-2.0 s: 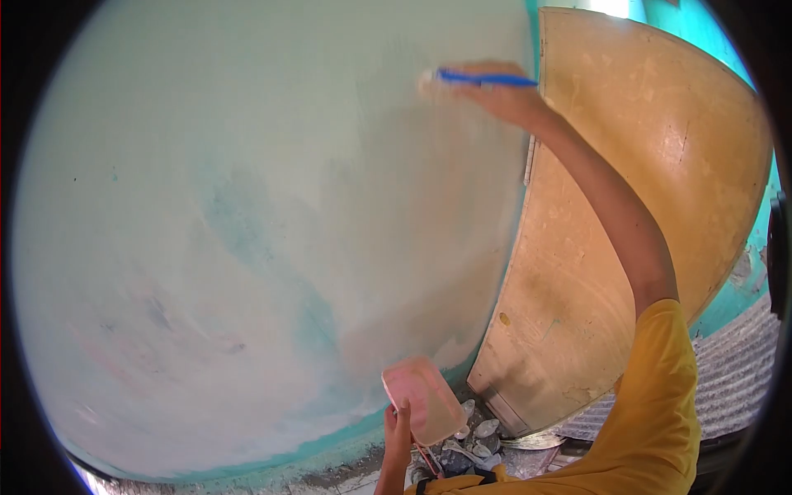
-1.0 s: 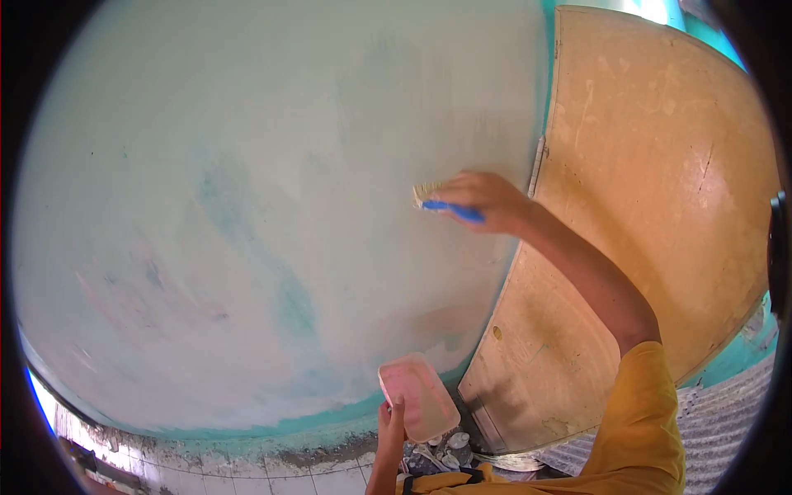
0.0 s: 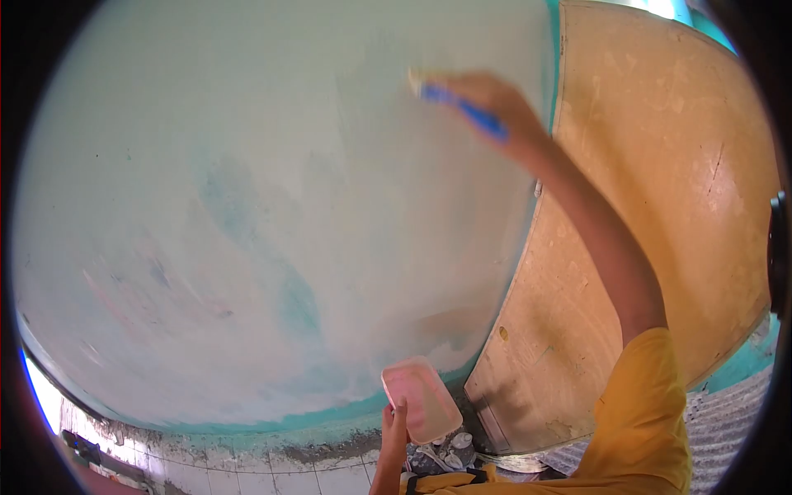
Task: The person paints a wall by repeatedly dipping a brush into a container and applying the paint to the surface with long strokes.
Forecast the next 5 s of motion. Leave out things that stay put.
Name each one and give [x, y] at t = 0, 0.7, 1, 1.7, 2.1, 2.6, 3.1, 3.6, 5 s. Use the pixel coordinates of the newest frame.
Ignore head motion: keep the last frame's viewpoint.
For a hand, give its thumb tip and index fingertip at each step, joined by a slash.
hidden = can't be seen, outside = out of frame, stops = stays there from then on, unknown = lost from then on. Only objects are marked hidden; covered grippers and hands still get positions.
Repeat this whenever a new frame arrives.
blue-handled paintbrush: [455, 104] [471, 202] [480, 64] [504, 282] [480, 372] [497, 376] [531, 309] [506, 117] [501, 117]
pink plastic paint container: [422, 400] [425, 400] [426, 399] [429, 386] [436, 375] [440, 380] [448, 383] [444, 385] [435, 390]
left hand: [399, 398]/[402, 400] [404, 399]/[408, 403] [404, 397]/[408, 400] [410, 382]/[409, 382] [427, 380]/[410, 376] [433, 381]/[415, 378] [434, 384]/[423, 383] [427, 386]/[425, 385] [414, 390]/[417, 392]
right hand: [448, 104]/[432, 89] [470, 189]/[454, 183] [467, 79]/[456, 65] [482, 281]/[480, 269] [461, 372]/[462, 356] [479, 376]/[480, 360] [520, 301]/[521, 289] [502, 116]/[492, 99] [497, 114]/[485, 102]

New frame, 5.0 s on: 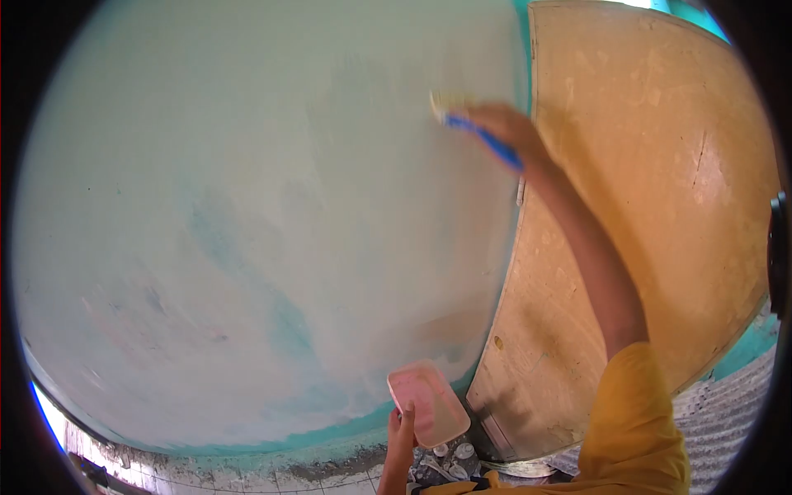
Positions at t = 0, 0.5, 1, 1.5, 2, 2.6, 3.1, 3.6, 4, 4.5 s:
blue-handled paintbrush: [474, 130] [497, 106] [485, 277] [520, 96] [508, 118] [501, 196] [507, 142] [516, 85] [500, 224] [521, 99]
pink plastic paint container: [428, 403] [427, 412] [426, 410] [435, 416] [433, 422] [432, 420] [436, 419] [439, 418] [437, 415] [429, 411]
left hand: [407, 404]/[412, 405] [407, 412]/[410, 412] [406, 411]/[408, 412] [413, 415]/[417, 415] [413, 420]/[416, 418] [410, 420]/[417, 419] [414, 419]/[418, 419] [419, 416]/[423, 418] [417, 413]/[423, 414] [407, 407]/[415, 409]
right hand: [470, 128]/[456, 116] [482, 111]/[475, 96] [482, 277]/[471, 266] [507, 94]/[498, 82] [493, 123]/[487, 113] [496, 204]/[491, 195] [498, 142]/[490, 128] [497, 90]/[489, 78] [496, 224]/[487, 212] [507, 100]/[503, 86]

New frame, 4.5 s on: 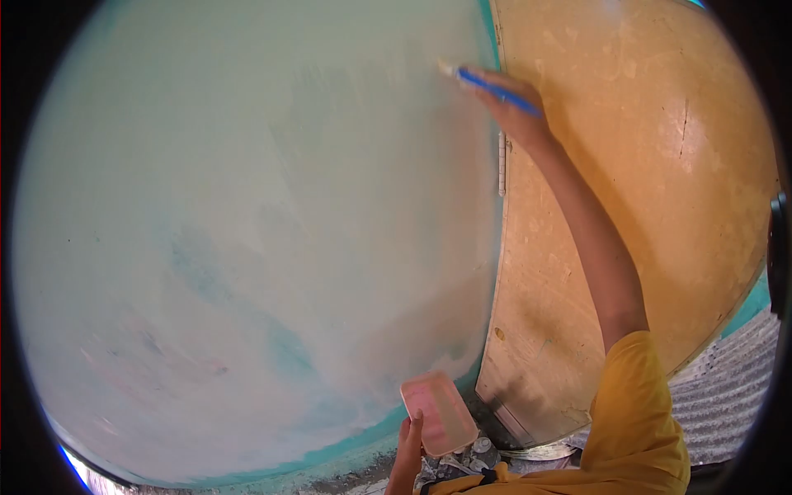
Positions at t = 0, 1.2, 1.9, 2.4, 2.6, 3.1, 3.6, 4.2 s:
blue-handled paintbrush: [488, 87] [493, 287] [487, 400] [489, 409] [492, 405] [450, 348] [207, 185] [196, 138]
pink plastic paint container: [438, 413] [442, 403] [443, 403] [433, 411] [424, 414] [388, 433] [354, 438] [348, 439]
left hand: [415, 413]/[424, 413] [418, 401]/[429, 399] [432, 408]/[422, 403] [423, 418]/[409, 414] [410, 421]/[405, 417] [363, 441]/[370, 433] [327, 442]/[341, 435] [320, 446]/[337, 438]
right hand: [473, 90]/[467, 76] [470, 287]/[469, 269] [470, 401]/[469, 386] [468, 410]/[467, 397] [472, 406]/[471, 391] [442, 343]/[441, 335] [204, 184]/[175, 171] [186, 163]/[186, 145]

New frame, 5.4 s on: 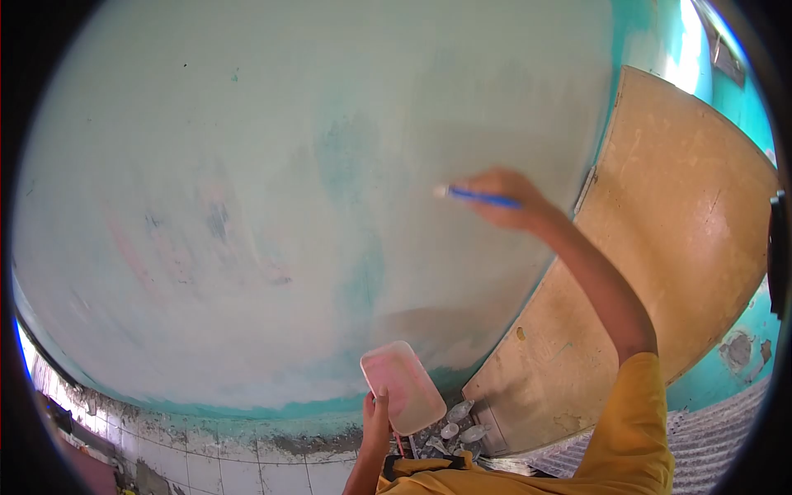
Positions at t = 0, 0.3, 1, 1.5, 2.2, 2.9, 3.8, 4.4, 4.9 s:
blue-handled paintbrush: [475, 197] [503, 56] [481, 56] [445, 130] [439, 127] [427, 111] [432, 65] [420, 79] [403, 281]
pink plastic paint container: [403, 387] [407, 387] [402, 387] [389, 391] [379, 402] [368, 406] [357, 411] [358, 419] [371, 429]
left hand: [381, 388]/[384, 389] [385, 388]/[388, 387] [379, 387]/[383, 388] [365, 391]/[371, 391] [358, 399]/[363, 401] [346, 402]/[355, 405] [328, 409]/[343, 410] [328, 420]/[343, 416] [342, 434]/[355, 428]
right hand: [473, 200]/[458, 187] [493, 57]/[485, 41] [474, 54]/[458, 32] [436, 129]/[422, 120] [427, 135]/[412, 121] [410, 113]/[401, 98] [418, 68]/[409, 51] [401, 91]/[393, 77] [395, 279]/[390, 262]

